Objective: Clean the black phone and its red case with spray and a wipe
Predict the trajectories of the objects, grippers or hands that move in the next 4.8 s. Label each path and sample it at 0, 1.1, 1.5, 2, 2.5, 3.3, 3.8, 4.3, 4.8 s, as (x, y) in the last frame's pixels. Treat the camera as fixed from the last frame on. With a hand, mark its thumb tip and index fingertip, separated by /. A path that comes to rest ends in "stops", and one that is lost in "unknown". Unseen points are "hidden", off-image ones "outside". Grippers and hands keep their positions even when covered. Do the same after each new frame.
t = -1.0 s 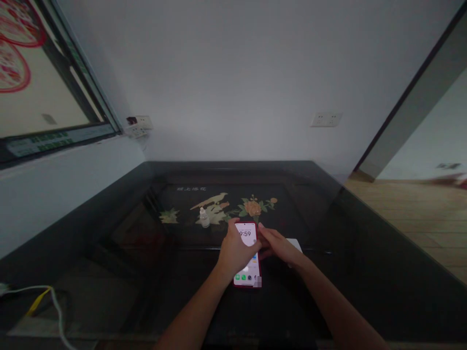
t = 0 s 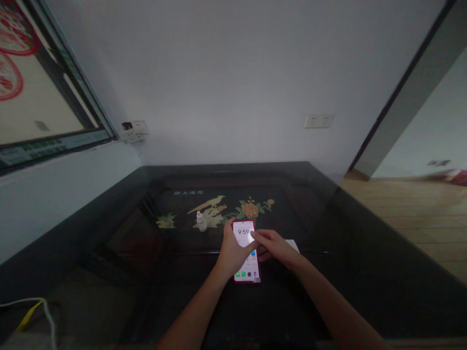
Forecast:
red phone case: (246, 253) (249, 248) (247, 251) (247, 251) (235, 255) (243, 241) (244, 243) (240, 257) (229, 255)
left hand: (257, 241)/(237, 219) (233, 222)/(238, 217) (228, 221)/(235, 222) (233, 217)/(244, 220) (234, 219)/(246, 225) (253, 237)/(246, 222) (257, 242)/(250, 223) (255, 237)/(248, 228) (235, 218)/(234, 218)
right hand: (251, 233)/(248, 239) (249, 238)/(245, 243) (246, 240)/(241, 240) (250, 238)/(244, 240) (245, 238)/(244, 250) (256, 229)/(250, 243) (253, 239)/(244, 237) (250, 237)/(243, 237) (260, 228)/(254, 229)

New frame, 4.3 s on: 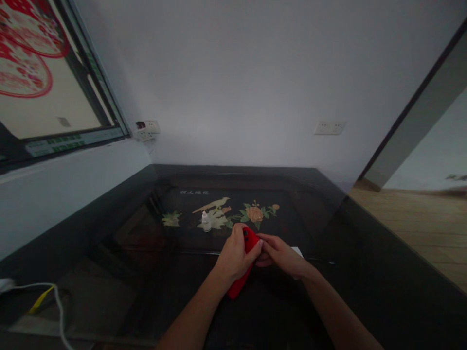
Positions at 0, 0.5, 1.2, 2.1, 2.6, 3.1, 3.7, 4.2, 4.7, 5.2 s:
black smartphone: hidden (252, 254) (261, 256) (257, 263) (258, 250) (263, 247) (266, 254) (266, 261) stops
red phone case: (244, 261) (233, 257) (231, 260) (236, 263) (230, 241) stops
left hand: (260, 242)/(252, 231) (240, 221)/(239, 221) (243, 229)/(234, 228) (248, 230)/(246, 226) (258, 242)/(262, 243) (272, 256)/(264, 239) (275, 286)/(263, 234) (266, 300)/(270, 233) stops
right hand: (254, 241)/(247, 240) (264, 232)/(258, 233) (269, 227)/(265, 231) (263, 231)/(260, 236) (273, 223)/(267, 226) (283, 216)/(266, 217) (271, 226)/(265, 224) (266, 227)/(261, 230) (264, 231)/(257, 229) (270, 235)/(258, 232)

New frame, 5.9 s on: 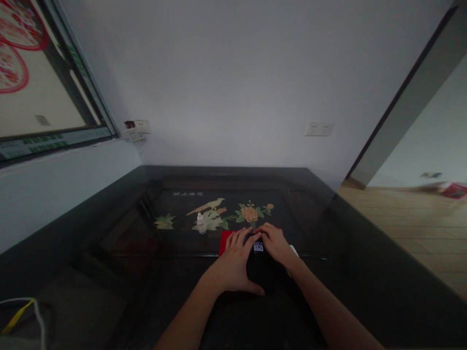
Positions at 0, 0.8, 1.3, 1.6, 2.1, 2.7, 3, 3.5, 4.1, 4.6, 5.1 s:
small clear spray bottle: (201, 226) (201, 226) (201, 225) (201, 225) (221, 226) (237, 244) (236, 244) (236, 246) (235, 246) (220, 229) (208, 224)
white spray nozzle with tube: (199, 217) (199, 217) (199, 217) (201, 217) (231, 220) (251, 238) (250, 239) (251, 240) (252, 239) (261, 225) (261, 227)
left hand: (265, 298)/(262, 236) (266, 299)/(264, 238) (213, 211)/(200, 203) (212, 231)/(203, 221) (228, 231)/(224, 228) (245, 250)/(238, 245) (244, 251)/(239, 245) (245, 254)/(238, 247) (244, 252)/(238, 247) (229, 230)/(225, 226) (215, 224)/(210, 227)
right hand: (263, 233)/(254, 235) (263, 235)/(253, 235) (265, 228)/(259, 227) (265, 227)/(259, 227) (256, 231)/(253, 228) (248, 241)/(245, 241) (249, 244)/(245, 236) (248, 246)/(247, 237) (250, 244)/(251, 236) (262, 223)/(260, 223) (261, 224)/(259, 225)

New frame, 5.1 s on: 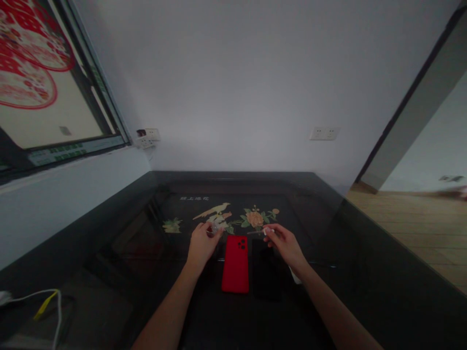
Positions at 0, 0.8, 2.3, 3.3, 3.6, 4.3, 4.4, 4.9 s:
small clear spray bottle: (214, 227) (218, 228) (218, 228) (218, 228) (218, 228) (222, 229) (229, 231) (235, 239)
white spray nozzle with tube: (266, 231) (267, 232) (280, 229) (293, 237) (289, 228) (270, 229) (269, 230) (266, 233)
left hand: (221, 228)/(215, 231) (228, 235)/(221, 248) (230, 247)/(228, 241) (242, 243)/(241, 245) (220, 226)/(209, 218) (229, 231)/(224, 230) (235, 235)/(231, 232) (243, 246)/(242, 237)
right hand: (266, 229)/(264, 230) (266, 230)/(267, 230) (279, 226)/(275, 226) (292, 233)/(288, 238) (290, 223)/(285, 222) (273, 229)/(270, 226) (272, 229)/(269, 226) (268, 234)/(266, 230)

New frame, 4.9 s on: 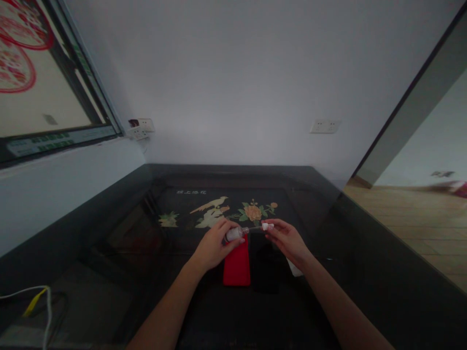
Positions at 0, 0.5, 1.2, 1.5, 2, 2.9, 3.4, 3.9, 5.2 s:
small clear spray bottle: (235, 233) (239, 240) (241, 243) (242, 246) (241, 243) (242, 245) (241, 243) (241, 244) (210, 219)
white spray nozzle with tube: (266, 227) (256, 237) (258, 241) (257, 245) (257, 239) (258, 242) (256, 239) (257, 240) (211, 211)
left hand: (242, 240)/(241, 231) (247, 248)/(245, 236) (249, 253)/(247, 241) (250, 256)/(248, 244) (249, 251)/(247, 241) (249, 253)/(248, 242) (248, 250)/(246, 241) (248, 251)/(246, 243) (215, 220)/(211, 217)
right hand: (267, 228)/(265, 224) (257, 240)/(256, 235) (254, 243)/(253, 243) (255, 242)/(257, 250) (254, 244)/(253, 241) (255, 243)/(255, 244) (255, 244)/(254, 240) (254, 246)/(253, 241) (265, 229)/(259, 228)

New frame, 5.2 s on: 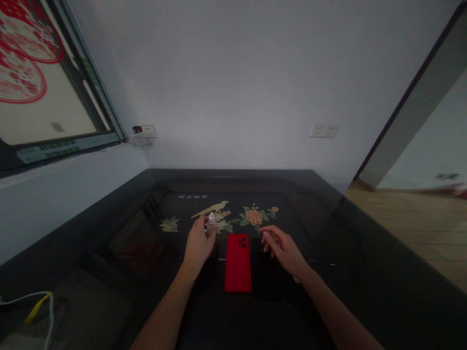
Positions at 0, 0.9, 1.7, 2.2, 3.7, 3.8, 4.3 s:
red phone case: (238, 262) (238, 262) (238, 262) (239, 252) (242, 259) (243, 264) (239, 255)
white folded wipe: (296, 276) (296, 276) (298, 264) (288, 252) (259, 231) (265, 226) (241, 260)
left hand: (216, 225)/(212, 222) (218, 222)/(211, 225) (227, 245)/(224, 250) (230, 233)/(228, 229) (237, 239)/(239, 232) (240, 242)/(243, 234) (234, 235)/(236, 229)
right hand: (265, 234)/(259, 233) (276, 227)/(272, 229) (298, 260)/(297, 252) (288, 246)/(288, 247) (264, 233)/(267, 233) (268, 229)/(271, 230) (248, 269)/(242, 267)

